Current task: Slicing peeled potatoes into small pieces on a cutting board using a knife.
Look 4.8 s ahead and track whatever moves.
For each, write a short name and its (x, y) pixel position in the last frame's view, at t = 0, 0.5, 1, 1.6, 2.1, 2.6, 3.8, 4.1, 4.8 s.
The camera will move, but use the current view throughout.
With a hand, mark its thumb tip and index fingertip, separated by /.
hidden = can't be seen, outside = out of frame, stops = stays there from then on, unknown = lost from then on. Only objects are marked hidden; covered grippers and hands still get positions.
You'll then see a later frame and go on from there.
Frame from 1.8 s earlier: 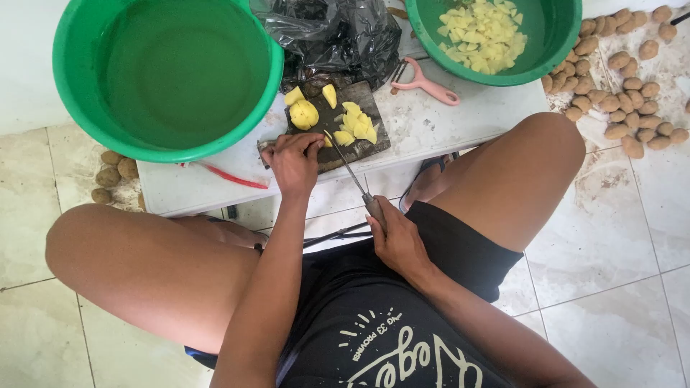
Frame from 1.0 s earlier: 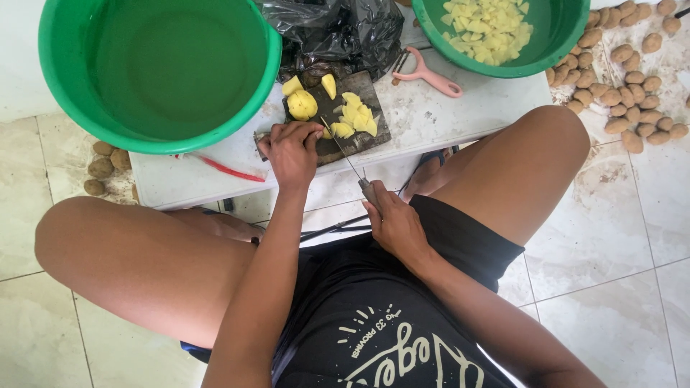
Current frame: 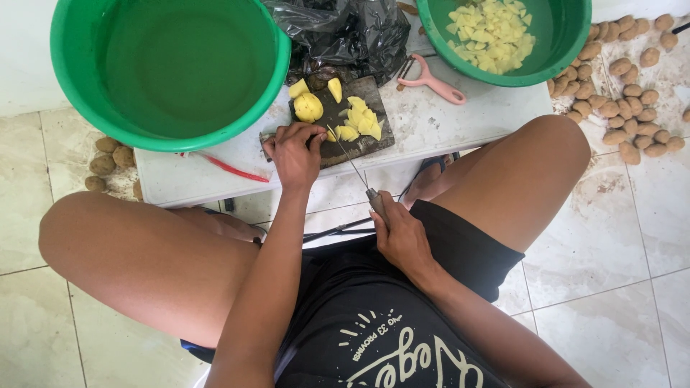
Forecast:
right hand: (370, 213)/(377, 190) (372, 214)/(378, 193) (381, 216)/(388, 196) (373, 214)/(378, 192) (368, 210)/(374, 188) (384, 222)/(391, 201) (375, 214)/(378, 190) (372, 207)/(377, 183) (391, 216)/(398, 193)

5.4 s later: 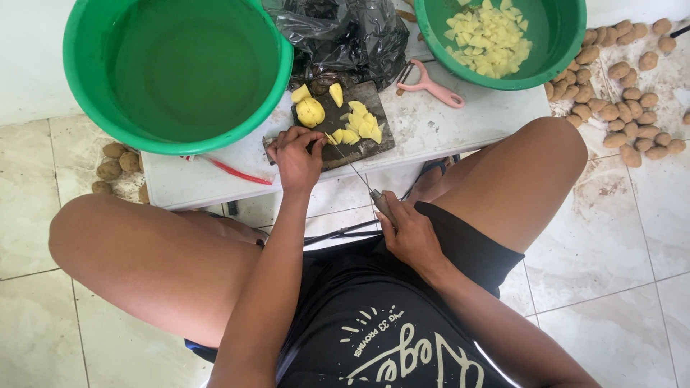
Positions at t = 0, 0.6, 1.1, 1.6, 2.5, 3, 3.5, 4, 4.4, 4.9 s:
kitchen knife with gray handle: (362, 180) (359, 176) (371, 186) (379, 182) (361, 180) (363, 181) (364, 179) (383, 184) (367, 179) (366, 179)
right hand: (377, 215)/(382, 191) (374, 209)/(379, 187) (388, 225)/(394, 204) (391, 219)/(400, 201) (377, 216)/(381, 192) (380, 215)/(384, 192) (382, 215)/(386, 191) (404, 218)/(407, 199) (385, 212)/(388, 189) (385, 214)/(388, 189)

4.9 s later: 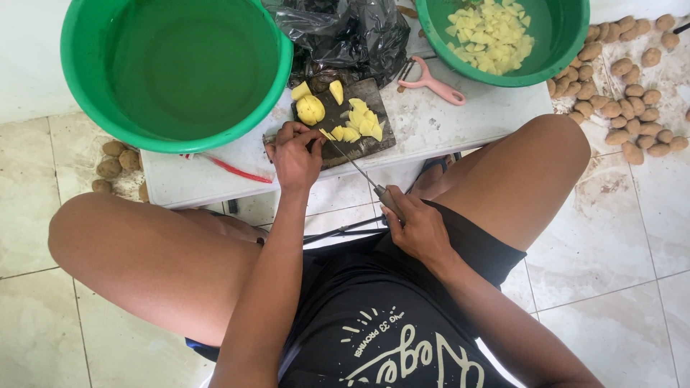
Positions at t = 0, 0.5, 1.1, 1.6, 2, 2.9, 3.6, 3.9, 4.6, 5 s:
kitchen knife with gray handle: (365, 176) (364, 175) (369, 180) (363, 184) (363, 190) (372, 181) (399, 171) (410, 171) (364, 172) (373, 170)
left hand: (323, 141)/(322, 139) (318, 143)/(317, 137) (320, 139)/(319, 138) (322, 139)/(319, 139) (317, 136)/(320, 134) (319, 138)/(326, 136) (370, 153)/(368, 138) (366, 149)/(355, 130) (379, 358)/(436, 345) (449, 305)/(475, 286)
right hand: (384, 211)/(387, 186) (382, 208)/(384, 184) (384, 216)/(391, 194) (381, 220)/(387, 198) (381, 222)/(386, 200) (384, 216)/(392, 194) (420, 198)/(416, 175) (429, 203)/(429, 178) (404, 232)/(411, 210) (381, 202)/(392, 180)

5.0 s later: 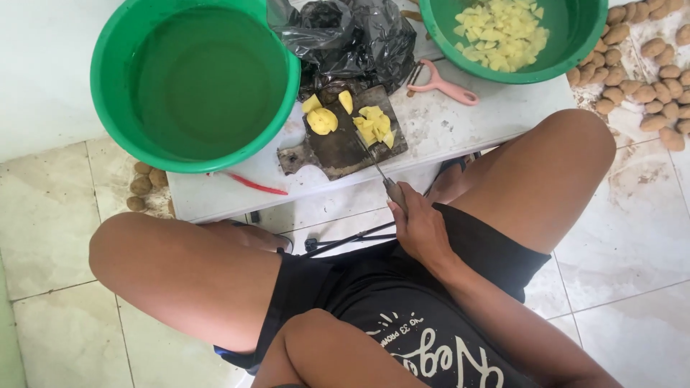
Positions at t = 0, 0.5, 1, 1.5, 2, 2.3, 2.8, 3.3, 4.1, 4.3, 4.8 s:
peeled potato wedge: (346, 101) (346, 101) hidden hidden hidden (339, 163) (340, 156) (342, 150) (342, 144) stops
left hand: (434, 308)/(461, 289) (438, 205)/(450, 190) (387, 108)/(400, 99) (342, 102)/(340, 106) (357, 128)/(356, 116) (334, 168)/(341, 152) (337, 161)/(340, 153) (346, 154)/(341, 146) (345, 146)/(342, 140) stops
right hand: (389, 204)/(400, 182) (389, 205)/(398, 182) (385, 209)/(394, 188) (388, 209)/(396, 189) (389, 202)/(397, 183) (384, 205)/(394, 184) (385, 206)/(392, 186) (381, 210)/(389, 189) (380, 213)/(388, 191) (380, 213)/(388, 192) (374, 207)/(383, 187)

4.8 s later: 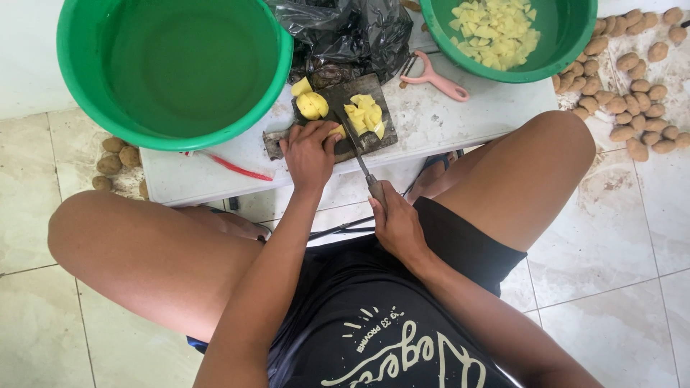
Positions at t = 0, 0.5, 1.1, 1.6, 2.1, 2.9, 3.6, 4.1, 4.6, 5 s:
kitchen knife with gray handle: (363, 166) (362, 168) (361, 166) (375, 170) (366, 174) (369, 175) (368, 175) (367, 175) (373, 178) (402, 165)
left hand: (339, 135)/(337, 128) (338, 134)/(336, 127) (339, 135)/(336, 127) (339, 136)/(335, 129) (340, 136)/(336, 130) (338, 135)/(337, 128) (337, 135)/(335, 130) (337, 135)/(336, 130) (337, 135)/(336, 130) (383, 151)/(383, 140)
right hand: (368, 199)/(377, 180) (368, 203)/(377, 181) (364, 199)/(374, 179) (380, 209)/(391, 189) (374, 209)/(382, 189) (377, 211)/(386, 191) (377, 211)/(383, 192) (374, 214)/(384, 192) (382, 217)/(392, 195) (419, 200)/(418, 172)

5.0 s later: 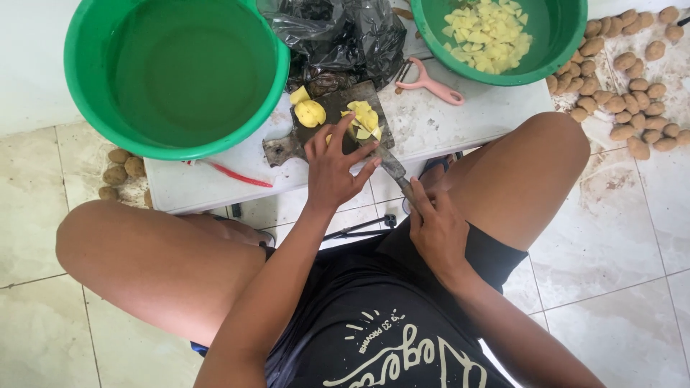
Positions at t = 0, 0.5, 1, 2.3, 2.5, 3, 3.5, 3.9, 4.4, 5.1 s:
kitchen knife with gray handle: (396, 170) (418, 170) (365, 170) (365, 171) (367, 174) (363, 174) (363, 169) (365, 175) (366, 176) (376, 180)
left hand: (377, 157)/(376, 145) (362, 146)/(360, 124) (334, 139)/(333, 133) stops
right hand: (414, 204)/(412, 177) (439, 215)/(439, 183) (377, 205)/(385, 186) (373, 201)/(383, 183) (375, 205)/(384, 185) (373, 207)/(382, 185) (373, 202)/(382, 182) (376, 207)/(384, 188) (375, 207)/(383, 185) (383, 211)/(392, 193)

